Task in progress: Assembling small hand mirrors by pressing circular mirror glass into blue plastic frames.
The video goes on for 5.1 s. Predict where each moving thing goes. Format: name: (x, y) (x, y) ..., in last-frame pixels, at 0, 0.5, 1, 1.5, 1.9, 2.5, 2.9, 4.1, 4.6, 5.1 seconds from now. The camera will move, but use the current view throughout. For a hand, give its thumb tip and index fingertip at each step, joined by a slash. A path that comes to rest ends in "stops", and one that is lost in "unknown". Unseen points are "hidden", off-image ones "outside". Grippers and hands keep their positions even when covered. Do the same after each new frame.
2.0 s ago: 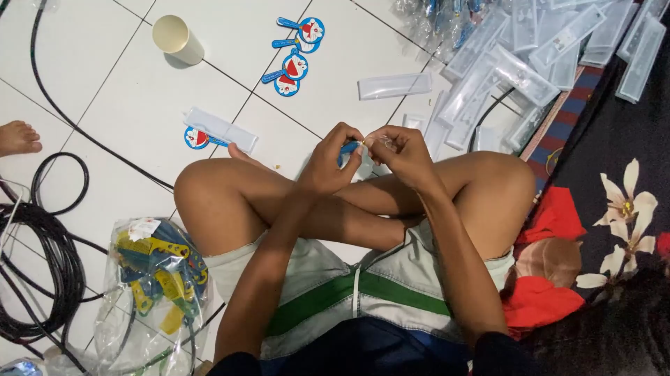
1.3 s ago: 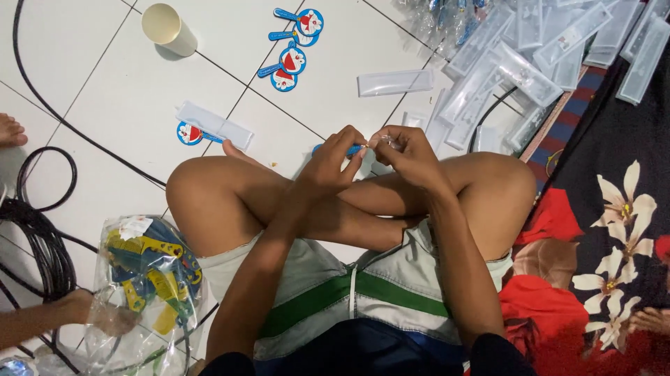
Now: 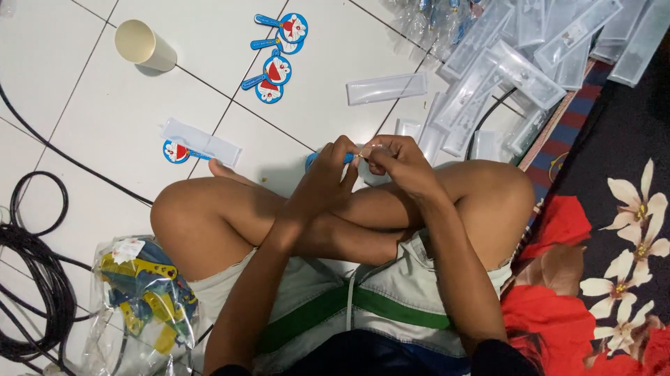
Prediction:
blue Doraemon hand mirror in clear wrapper: (327, 160) (309, 163) (310, 163) (315, 163) (312, 165) hidden hidden (369, 172) (369, 157) (370, 169)
left hand: (355, 162)/(359, 153) (355, 161)/(354, 157) (358, 161)/(359, 157) (359, 156)/(362, 154) (357, 157)/(360, 156) (360, 164)/(361, 159) (359, 163)/(360, 160) (340, 143)/(340, 141) (335, 139)/(335, 142) (342, 143)/(342, 139)
right hand: (371, 153)/(365, 161) (366, 151)/(368, 161) (365, 147)/(368, 157) (366, 147)/(371, 155) (366, 147)/(369, 154) (368, 149)/(370, 157) (373, 137)/(371, 153) (367, 168)/(365, 167) (363, 163)/(363, 154) (367, 161)/(367, 161)

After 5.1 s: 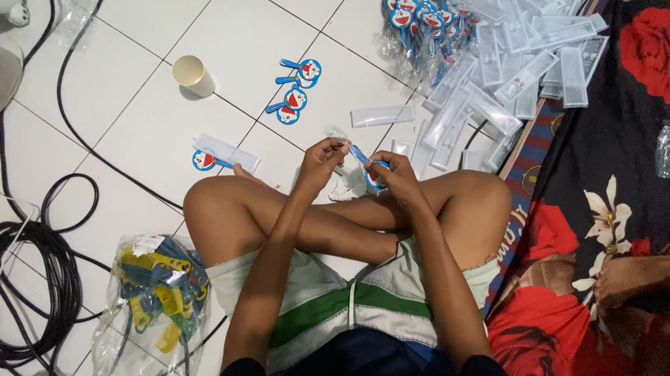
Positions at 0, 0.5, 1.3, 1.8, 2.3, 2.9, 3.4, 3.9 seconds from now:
blue Doraemon hand mirror in clear wrapper: (371, 172) (370, 175) (368, 180) (360, 180) (357, 184) (341, 169) (346, 169) (349, 171)
left hand: (347, 148)/(347, 146) (346, 149)/(348, 146) (353, 153)/(352, 152) (348, 152)/(350, 151) (348, 152)/(350, 151) (325, 137)/(328, 136) (333, 142)/(336, 142) (341, 146)/(339, 145)
right hand: (368, 165)/(368, 166) (366, 166)/(367, 169) (370, 151)/(364, 151) (377, 146)/(364, 149) (377, 149)/(367, 153) (451, 152)/(441, 154) (573, 229)/(602, 214) (600, 264)/(570, 249)

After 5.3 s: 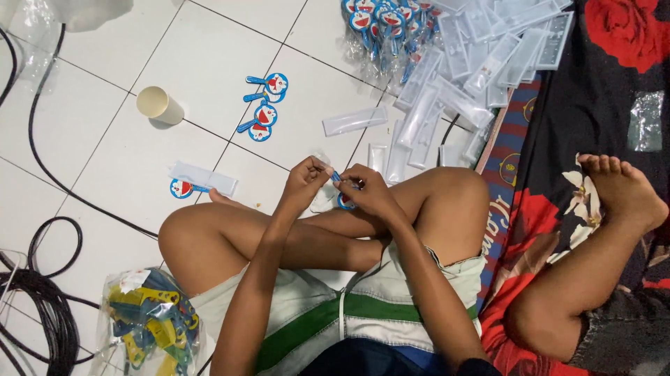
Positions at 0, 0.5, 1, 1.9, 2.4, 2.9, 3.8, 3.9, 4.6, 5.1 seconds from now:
blue Doraemon hand mirror in clear wrapper: (342, 193) (341, 212) (384, 111) hidden hidden hidden hidden hidden hidden hidden
long translucent plastic case: (378, 160) (378, 160) (378, 160) (378, 160) (378, 160) (378, 160) (378, 160) (374, 165) (379, 147) (415, 147)
left hand: (332, 171)/(327, 172) (337, 181)/(335, 177) (319, 159)/(320, 157) (312, 161)/(311, 177) (322, 190)/(320, 185) (319, 203)/(320, 194) (321, 202)/(318, 206) (321, 200)/(318, 204) (327, 198)/(317, 197) (326, 198)/(315, 197)
right hand: (339, 186)/(339, 182) (340, 189)/(338, 187) (418, 113)/(413, 114) (334, 191)/(349, 174) (344, 199)/(345, 196) (341, 190)/(347, 188) (379, 165)/(394, 162) (369, 172)/(390, 168) (373, 156)/(392, 157) (445, 117)/(493, 98)

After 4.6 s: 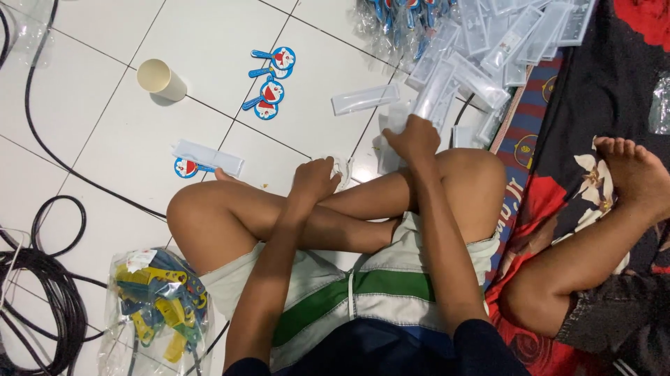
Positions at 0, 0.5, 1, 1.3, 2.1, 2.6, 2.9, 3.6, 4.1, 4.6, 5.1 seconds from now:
long translucent plastic case: (395, 123) (434, 125) (473, 126) (473, 126) (473, 126) (473, 126) (473, 126) (473, 126) (473, 126) hidden hidden
left hand: (338, 174)/(328, 173) (336, 174)/(325, 173) (336, 178)/(325, 173) (336, 177)/(326, 173) (345, 162)/(346, 155) (348, 155)/(348, 150) (345, 153)/(346, 151) (340, 151)/(342, 150) (230, 140)/(218, 137) (272, 141)/(262, 139) (273, 145)/(264, 142)
right hand: (388, 132)/(407, 134) (469, 94)/(525, 73) (384, 149)/(384, 146) (381, 146)/(379, 148) (358, 141)/(355, 151) (359, 141)/(354, 151) (356, 143)/(352, 150) (348, 151)/(345, 152) (362, 147)/(360, 148) (461, 95)/(463, 94) (443, 90)/(449, 95)

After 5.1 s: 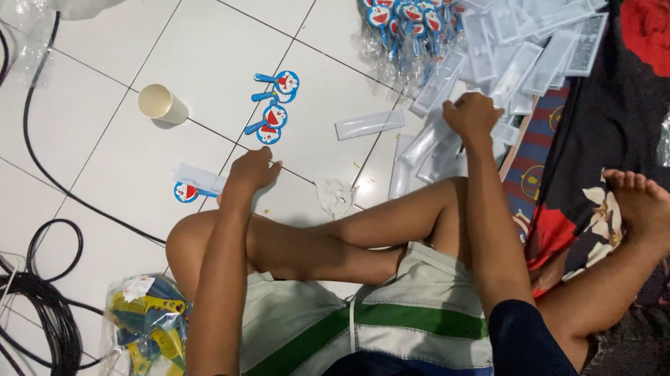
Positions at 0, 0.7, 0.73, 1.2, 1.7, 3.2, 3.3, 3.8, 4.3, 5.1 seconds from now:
clear plastic wrapper: hidden hidden hidden hidden hidden (480, 106) (484, 95) (493, 117) (336, 151) (334, 168)
shiny pack of clear wrappers: hidden hidden hidden hidden hidden (484, 120) (488, 112) (529, 136) (534, 135) (534, 135)
long translucent plastic case: hidden (560, 108) (560, 108) (560, 108) (514, 88) (504, 92) stops
long translucent plastic case: (427, 139) (440, 153) stops
left hand: (276, 164)/(268, 160) (279, 160)/(269, 157) (279, 160)/(269, 157) (277, 163)/(266, 159) (276, 161)/(268, 159) (284, 153)/(280, 146) (287, 156)/(283, 148) (313, 167)/(315, 156) (328, 152)/(336, 152) (337, 179)/(336, 193)
right hand: (449, 106)/(455, 110) (461, 114)/(475, 96) (461, 114)/(473, 98) (531, 129)/(533, 131) (517, 119)/(524, 106) (504, 108)/(504, 105) (512, 108)/(513, 103) (515, 106)/(524, 98) (371, 170)/(366, 151) (345, 174)/(344, 187)

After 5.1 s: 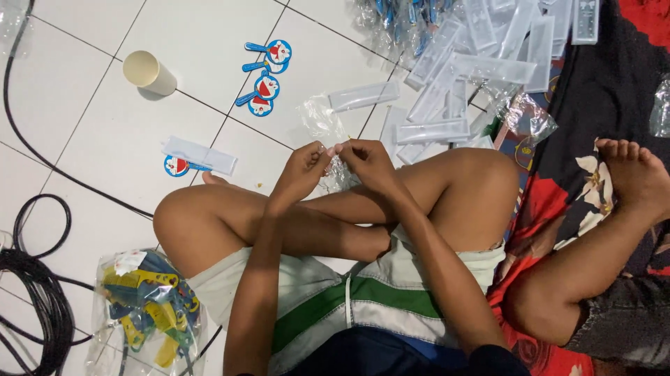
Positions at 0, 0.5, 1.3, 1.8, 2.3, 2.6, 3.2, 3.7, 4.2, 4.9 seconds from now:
blue Doraemon hand mirror: (262, 89) (262, 89) (262, 89) (262, 89) (262, 89) (262, 89) (243, 101) (258, 92) (364, 129) (339, 114)
clear plastic wrapper: (328, 141) (330, 143) (343, 167) (344, 160) (313, 134) (292, 136) (222, 146) (221, 153) (260, 138) (270, 138)
left hand: (331, 153)/(330, 167) (325, 147)/(325, 164) (324, 145)/(325, 174) (348, 168)/(345, 182) (328, 148)/(332, 169) (313, 138)/(319, 151) (226, 135)/(245, 140) (232, 134)/(247, 138) (280, 126)/(285, 136) (280, 123)/(288, 133)
right hand: (339, 148)/(337, 162) (347, 140)/(343, 149) (346, 142)/(343, 154) (354, 133)/(348, 139) (360, 136)/(355, 134) (339, 140)/(334, 142) (259, 102)/(256, 97) (272, 97)/(273, 94) (372, 110)/(373, 113) (362, 116)/(358, 111)

